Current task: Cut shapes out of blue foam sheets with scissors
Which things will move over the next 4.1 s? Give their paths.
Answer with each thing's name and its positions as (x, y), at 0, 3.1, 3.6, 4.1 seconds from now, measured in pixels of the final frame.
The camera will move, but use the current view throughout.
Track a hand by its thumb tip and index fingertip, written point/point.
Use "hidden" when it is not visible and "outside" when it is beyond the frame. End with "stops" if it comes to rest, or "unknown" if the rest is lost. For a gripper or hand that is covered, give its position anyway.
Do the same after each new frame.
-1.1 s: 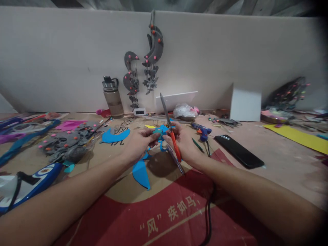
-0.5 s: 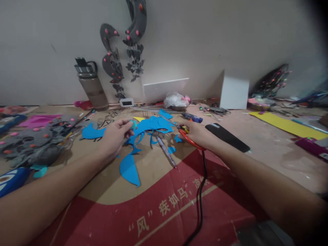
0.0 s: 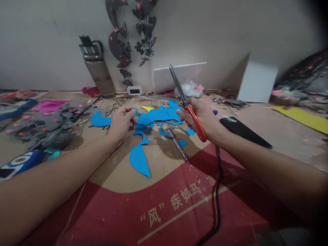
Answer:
scissors with red and yellow handles: (188, 108) (142, 124) (142, 124) (150, 111)
right hand: (174, 113)/(178, 109) (131, 131)/(133, 127) (132, 132)/(134, 127) (137, 108)/(140, 122)

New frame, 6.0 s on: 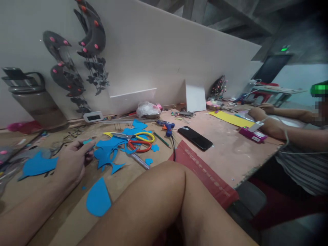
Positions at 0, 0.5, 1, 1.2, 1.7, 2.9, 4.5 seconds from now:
small teal flower template: (87, 142) (87, 142) (88, 143) (94, 140) stops
leaf-shaped blue foam piece: (98, 198) (98, 198) (98, 198) (98, 198) (101, 204) (92, 199) (91, 182)

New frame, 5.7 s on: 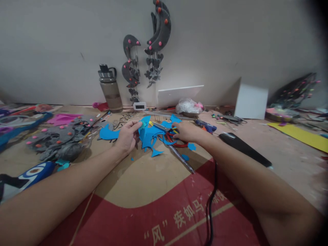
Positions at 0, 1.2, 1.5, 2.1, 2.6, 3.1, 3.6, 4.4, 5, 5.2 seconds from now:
scissors with red and yellow handles: (169, 132) (164, 154) (141, 184) stops
small teal flower template: (143, 124) (117, 113) (129, 120) (131, 122) (130, 122) (136, 133) (147, 134) (146, 116) (144, 96) (144, 101)
leaf-shaped blue foam piece: (144, 130) (120, 113) (132, 123) (135, 125) (133, 124) (140, 140) hidden hidden (141, 137) (141, 137)
large branching blue foam scrap: (154, 133) (154, 133) (154, 133) (159, 129) (159, 130) (156, 131) (162, 126) (153, 108) (160, 104) (157, 107)
left hand: (144, 123)/(140, 125) (120, 109)/(116, 110) (132, 119)/(128, 121) (133, 121)/(130, 123) (131, 120)/(128, 121) (139, 133)/(135, 132) (153, 129)/(151, 130) (150, 112)/(146, 115) (146, 96)/(141, 96) (145, 100)/(141, 102)
right hand: (174, 135)/(173, 128) (164, 159)/(156, 154) (151, 204)/(144, 183) (174, 121)/(172, 122) (154, 152)/(152, 147) (168, 144)/(164, 145) (177, 127)/(173, 129) (157, 120)/(157, 123) (160, 103)/(167, 108) (158, 105)/(165, 111)

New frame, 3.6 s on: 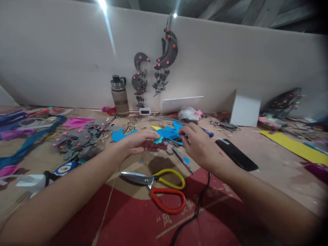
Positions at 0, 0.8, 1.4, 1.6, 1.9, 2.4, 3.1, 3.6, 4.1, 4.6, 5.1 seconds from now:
small teal flower template: (158, 141) (155, 124) (155, 108) (154, 111) (156, 117) (159, 119) (163, 120) (163, 116) stops
large branching blue foam scrap: (168, 133) (160, 116) (166, 113) stops
left hand: (163, 137)/(161, 137) (159, 121)/(155, 123) (157, 108)/(151, 107) (156, 111)/(151, 112) (158, 117)/(152, 118) (162, 121)/(156, 121) (163, 120)/(159, 121) (164, 121)/(161, 119) (159, 116)/(155, 119) (159, 115)/(155, 118) (159, 113)/(157, 118)
right hand: (182, 136)/(179, 137) (165, 128)/(164, 130) (167, 113)/(172, 117) (165, 115)/(170, 119) (165, 115)/(170, 120) (163, 117)/(164, 120) (164, 119)/(164, 119) (163, 116)/(169, 120) (164, 114)/(170, 120) stops

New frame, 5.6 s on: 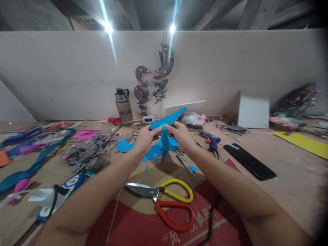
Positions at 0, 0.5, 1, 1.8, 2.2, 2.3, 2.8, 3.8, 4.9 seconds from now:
large branching blue foam scrap: (165, 123) (165, 123) (165, 124) (163, 120) (159, 118) (159, 118) (160, 121) (163, 121) (162, 123)
right hand: (164, 124)/(169, 129) (164, 125)/(170, 130) (166, 126)/(171, 131) (165, 129)/(161, 130) (170, 125)/(167, 123) (171, 123)/(170, 121) (163, 127)/(166, 129) (166, 124)/(170, 129) (166, 125)/(171, 130)

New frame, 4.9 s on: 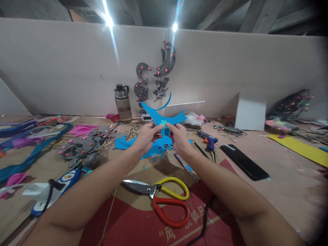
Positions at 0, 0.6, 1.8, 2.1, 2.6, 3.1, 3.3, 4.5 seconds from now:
scissors with red and yellow handles: (154, 191) (154, 191) (162, 147) (164, 136) (163, 134) (163, 134) (164, 133) (164, 138)
small teal flower template: (164, 124) (141, 113) (143, 109) (147, 113) (148, 115) (151, 116) (153, 116) (148, 122)
large branching blue foam scrap: (162, 121) (139, 110) (142, 107) (145, 109) (147, 111) (149, 112) (149, 111) (148, 116)
left hand: (165, 125)/(161, 127) (142, 114)/(139, 114) (143, 110)/(140, 108) (146, 114)/(142, 114) (148, 117)/(144, 116) (152, 117)/(147, 116) (154, 118)/(150, 117) (149, 123)/(144, 122)
right hand: (166, 123)/(170, 129) (156, 173)/(154, 173) unknown

